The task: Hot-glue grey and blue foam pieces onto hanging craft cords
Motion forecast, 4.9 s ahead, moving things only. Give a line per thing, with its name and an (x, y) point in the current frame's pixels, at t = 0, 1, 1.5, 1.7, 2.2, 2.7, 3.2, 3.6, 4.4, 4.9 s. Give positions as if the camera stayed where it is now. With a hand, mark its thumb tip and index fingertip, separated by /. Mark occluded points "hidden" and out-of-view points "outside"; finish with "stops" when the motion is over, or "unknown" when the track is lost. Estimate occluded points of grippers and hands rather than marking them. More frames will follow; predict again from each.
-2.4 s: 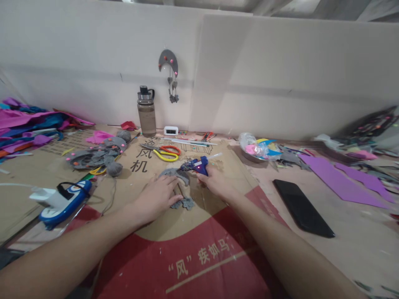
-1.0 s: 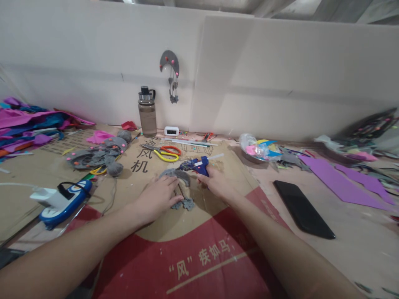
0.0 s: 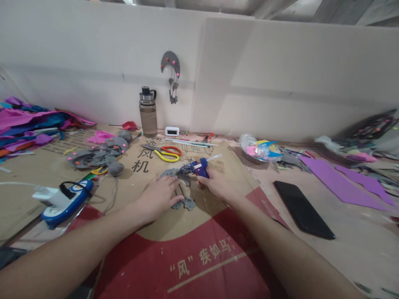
blue hot glue gun: (199, 168) (219, 160) (233, 161) (232, 161) (222, 165) (232, 170) stops
grey foam crescent with hanging pieces: (181, 182) (174, 182) (174, 182) (174, 182) (174, 182) (173, 183) (174, 181) (173, 182) (168, 182) (168, 180)
left hand: (185, 196)/(183, 183) (166, 165)/(168, 165) (155, 164)/(156, 162) (154, 166)/(155, 166) (155, 172)/(157, 169) (161, 172)/(161, 174) (162, 172)/(161, 174) (163, 173)/(163, 173) (156, 171)/(154, 172) (156, 168)/(153, 169)
right hand: (199, 177)/(199, 179) (214, 165)/(215, 166) (230, 165)/(231, 168) (231, 164)/(231, 168) (221, 164)/(221, 165) (188, 180)/(186, 180) (187, 181)/(188, 171) (187, 179)/(187, 172) (185, 196)/(185, 189) (182, 207)/(182, 188)

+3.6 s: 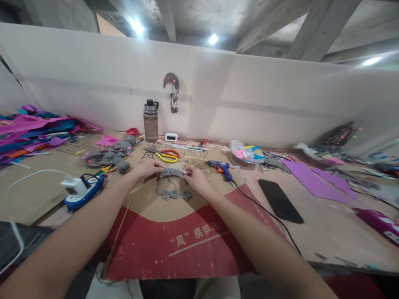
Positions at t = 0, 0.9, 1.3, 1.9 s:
grey foam crescent with hanging pieces: (173, 179) (169, 179) (168, 177) (168, 171)
left hand: (164, 171)/(164, 171) (158, 169)/(157, 170) (159, 167)/(156, 168) (158, 160)/(153, 162)
right hand: (185, 177)/(185, 171) (183, 189)/(183, 184) (180, 198)/(180, 183) (179, 194)/(179, 178)

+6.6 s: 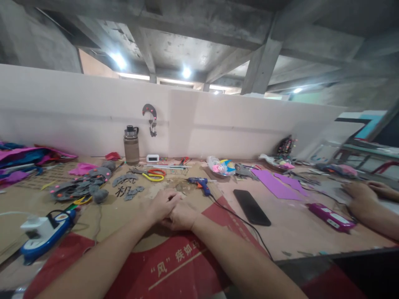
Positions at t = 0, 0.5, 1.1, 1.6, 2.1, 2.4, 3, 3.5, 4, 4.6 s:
metal bowl of craft supplies: (221, 168) (221, 168) (221, 168) (221, 164) (221, 160) (187, 168) (169, 184) (167, 191) stops
left hand: (179, 196)/(182, 201) (167, 181)/(172, 184) (184, 205)/(183, 212) (178, 196)/(179, 202) (164, 179)/(166, 183) (168, 176)/(166, 172) (165, 185)/(164, 181) (162, 189)/(155, 188) (161, 188)/(158, 187) (162, 186)/(161, 183)
right hand: (162, 222)/(161, 217) (159, 213)/(164, 214) (219, 161)/(218, 161) unknown

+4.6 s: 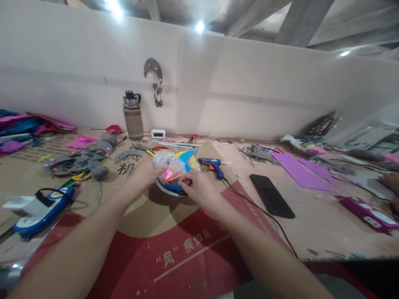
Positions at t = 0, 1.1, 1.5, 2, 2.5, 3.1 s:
right hand: (182, 183)/(180, 186) (184, 199)/(183, 207) (188, 185)/(182, 185) (187, 185)/(185, 188) (191, 189)/(189, 192) (186, 194)/(185, 197)

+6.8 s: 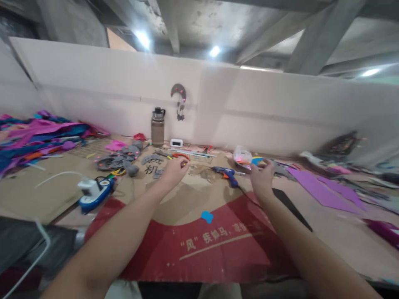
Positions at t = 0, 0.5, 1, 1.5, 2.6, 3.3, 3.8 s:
grey yarn strand: hidden hidden (114, 204) hidden (111, 214) (138, 212) (162, 210)
left hand: (188, 163)/(189, 164) (179, 154)/(180, 155) (142, 171)/(134, 169) (160, 164)/(159, 166) (205, 183)/(202, 186) (207, 186)/(203, 198) (205, 188)/(196, 195)
right hand: (250, 162)/(260, 157) (196, 182)/(194, 170) (204, 182)/(197, 180) (202, 184)/(195, 183) outside (150, 298)/outside (198, 189)/(202, 200)

